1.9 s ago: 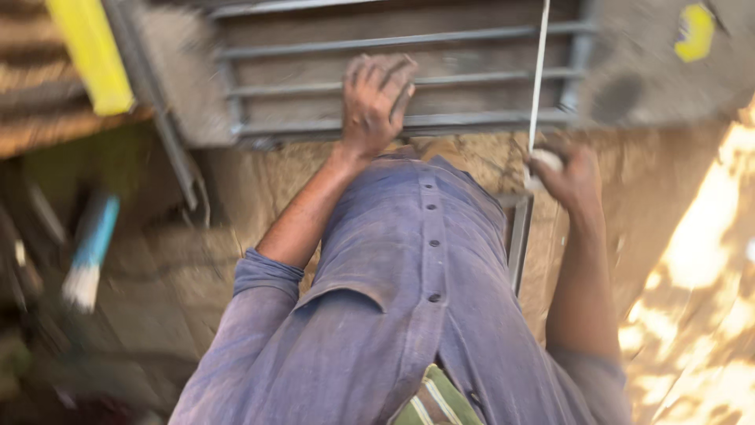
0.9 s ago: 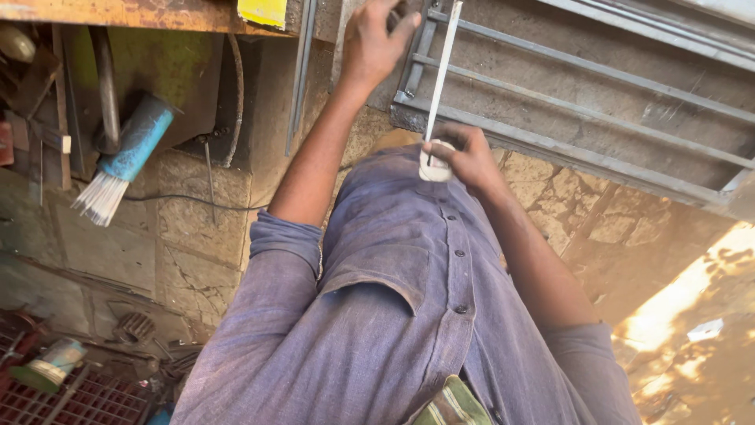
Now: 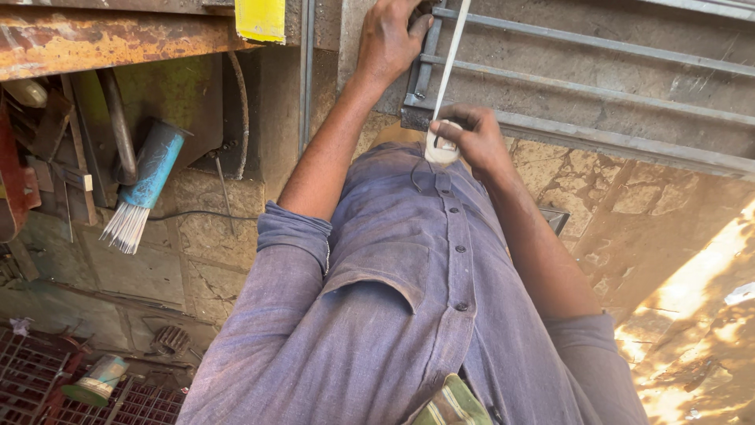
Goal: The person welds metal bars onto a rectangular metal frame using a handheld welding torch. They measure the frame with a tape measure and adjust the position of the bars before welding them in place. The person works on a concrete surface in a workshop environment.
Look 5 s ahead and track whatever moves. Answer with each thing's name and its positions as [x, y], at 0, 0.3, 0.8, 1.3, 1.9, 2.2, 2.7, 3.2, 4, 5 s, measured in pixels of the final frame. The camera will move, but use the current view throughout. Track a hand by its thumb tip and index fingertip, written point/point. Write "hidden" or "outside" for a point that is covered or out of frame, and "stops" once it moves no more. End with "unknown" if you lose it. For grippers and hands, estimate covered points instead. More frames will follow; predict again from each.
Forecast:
white tape measure: [442, 144] [432, 177] [432, 172] [423, 196] [422, 196] [421, 195] [424, 196] [595, 186] outside outside
thin metal bar: [590, 89] [590, 89] [590, 89] [575, 91] [581, 99] [591, 108] [543, 237] stops
left hand: [433, 14]/outside [430, 21]/[426, 8] [421, 49]/[418, 35] [416, 67]/[417, 52] [412, 66]/[413, 53] [411, 69]/[413, 53] [393, 69]/[394, 40] [371, 47]/[361, 20] [449, 36]/[410, 5] [358, 233]/[343, 223]
right hand: [432, 130]/[430, 123] [421, 165]/[425, 154] [421, 163]/[425, 150] [414, 189]/[417, 178] [412, 189]/[416, 177] [411, 187]/[415, 176] [412, 197]/[414, 170] [605, 179]/[618, 164] outside [470, 255]/[449, 248]

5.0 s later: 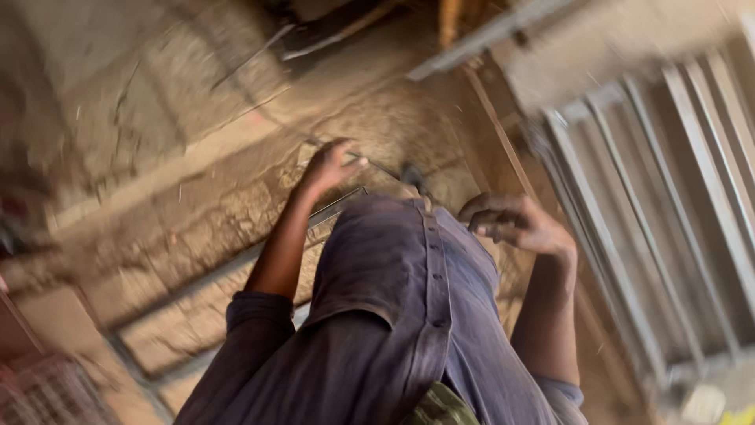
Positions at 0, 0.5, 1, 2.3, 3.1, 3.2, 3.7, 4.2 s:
small yellow and green box: hidden hidden hidden hidden [197, 386] outside outside outside
left hand: [362, 161]/[356, 144] [281, 134]/[275, 125] [157, 40]/[150, 35] [176, 153]/[179, 166] [385, 246]/[397, 260] [434, 243]/[448, 257] [512, 206]/[528, 214] [505, 350]/[529, 361]
right hand: [480, 231]/[464, 214] outside unknown

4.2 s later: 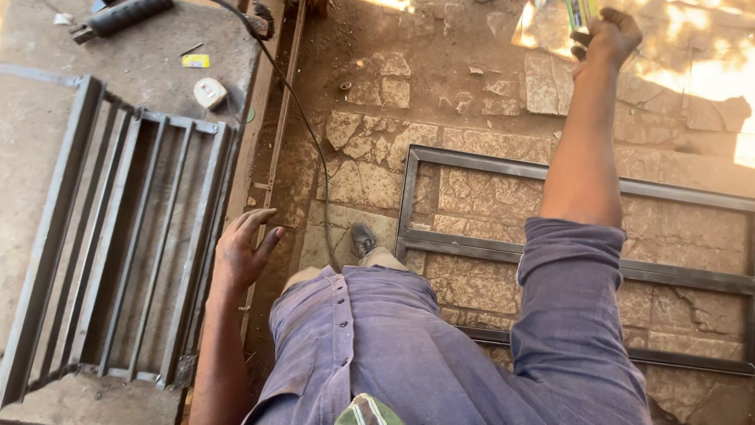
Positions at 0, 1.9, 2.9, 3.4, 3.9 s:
black welding electrode holder with rod: [124, 15] hidden hidden [332, 48] [452, 137]
left hand: [280, 231]/[270, 210] [211, 246]/[192, 235] [144, 306]/[132, 302] [196, 117]/[191, 119] [209, 56]/[210, 73]

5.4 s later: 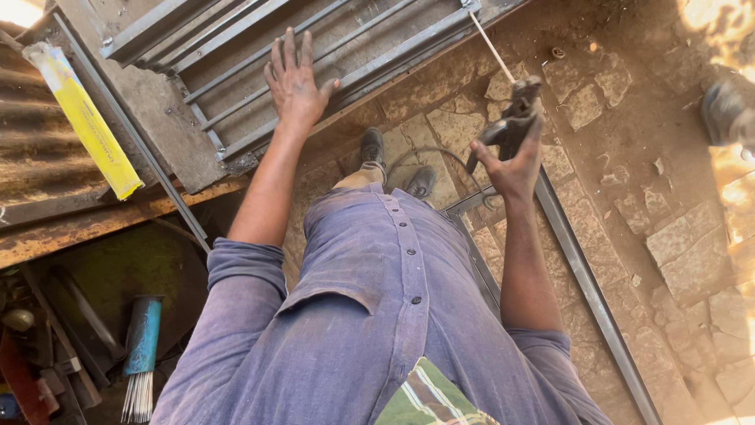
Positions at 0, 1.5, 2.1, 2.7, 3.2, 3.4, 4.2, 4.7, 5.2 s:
black welding electrode holder with rod: [514, 120] [492, 99] [487, 99] [495, 91] [505, 96] [505, 96] [496, 114] [489, 95] [489, 88]
left hand: [340, 82]/[304, 21] [321, 48]/[293, 8] [322, 48]/[295, 6] [322, 46]/[294, 6] [339, 96]/[318, 80] [335, 97]/[318, 79] [312, 60]/[283, 37] [309, 56]/[277, 27] [308, 54]/[278, 26]
right hand: [471, 139]/[527, 97] [444, 109]/[501, 67] [442, 108]/[496, 67] [451, 111]/[503, 71] [459, 111]/[509, 72] [459, 109]/[510, 72] [457, 130]/[503, 87] [444, 108]/[492, 63] [447, 107]/[487, 68]

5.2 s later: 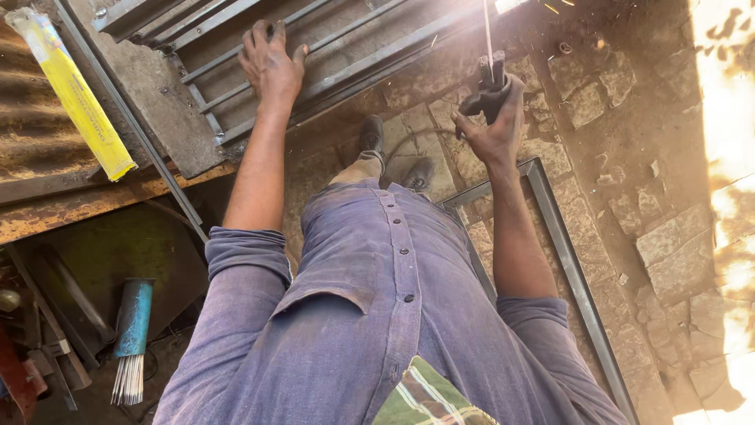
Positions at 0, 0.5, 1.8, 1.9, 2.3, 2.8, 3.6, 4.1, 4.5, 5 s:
black welding electrode holder with rod: [492, 92] [492, 90] [482, 53] [483, 53] [481, 55] [476, 61] outside outside outside outside
left hand: [310, 44]/[280, 13] [309, 47]/[278, 15] [310, 46]/[278, 13] [309, 45]/[278, 13] [310, 46]/[279, 14] [303, 40]/[269, 10] [294, 31]/[264, 5] [296, 30]/[271, 4] [290, 23]/outside [290, 25]/outside
right hand: [449, 108]/[491, 72] [446, 108]/[494, 65] [433, 69]/[483, 18] [435, 68]/[483, 19] [434, 70]/[480, 23] [440, 72]/[484, 24] outside outside outside outside

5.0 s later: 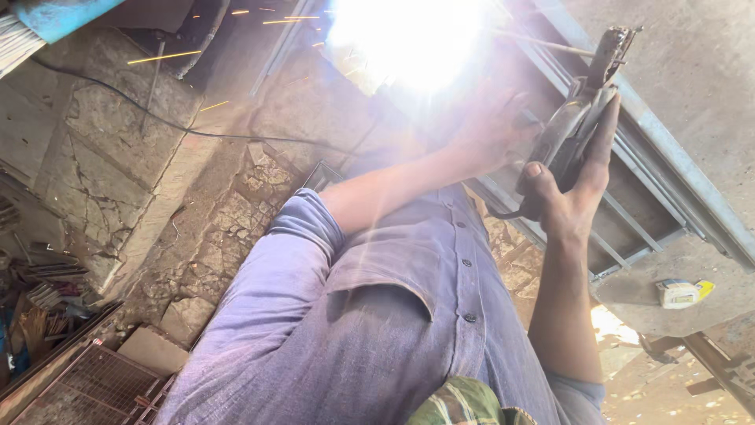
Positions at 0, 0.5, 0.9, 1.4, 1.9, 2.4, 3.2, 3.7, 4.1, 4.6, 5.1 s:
white tape measure: [678, 294] [678, 294] [678, 294] [678, 294] [678, 294] [678, 294] [678, 294] [678, 294] [678, 294] [678, 294] [655, 279]
black welding electrode holder with rod: [576, 130] [577, 127] [571, 127] [545, 133] [533, 129] [519, 126] [490, 118] [620, 241] [645, 374] hidden hidden
left hand: [516, 158]/[539, 127] [518, 159]/[539, 128] [515, 160]/[536, 126] [511, 148]/[513, 133] [509, 143]/[515, 122] [501, 125]/[510, 112] [501, 127]/[510, 86] [488, 156]/[506, 119] [466, 161]/[499, 114] [479, 163]/[497, 128] [323, 9]/[309, 0]
right hand: [530, 172]/[616, 106] [532, 169]/[615, 106] [526, 167]/[611, 104] [509, 179]/[584, 110] [496, 171]/[568, 104] [483, 170]/[556, 101] [449, 162]/[524, 89] [633, 281]/[636, 221] [672, 409]/[674, 382] unknown

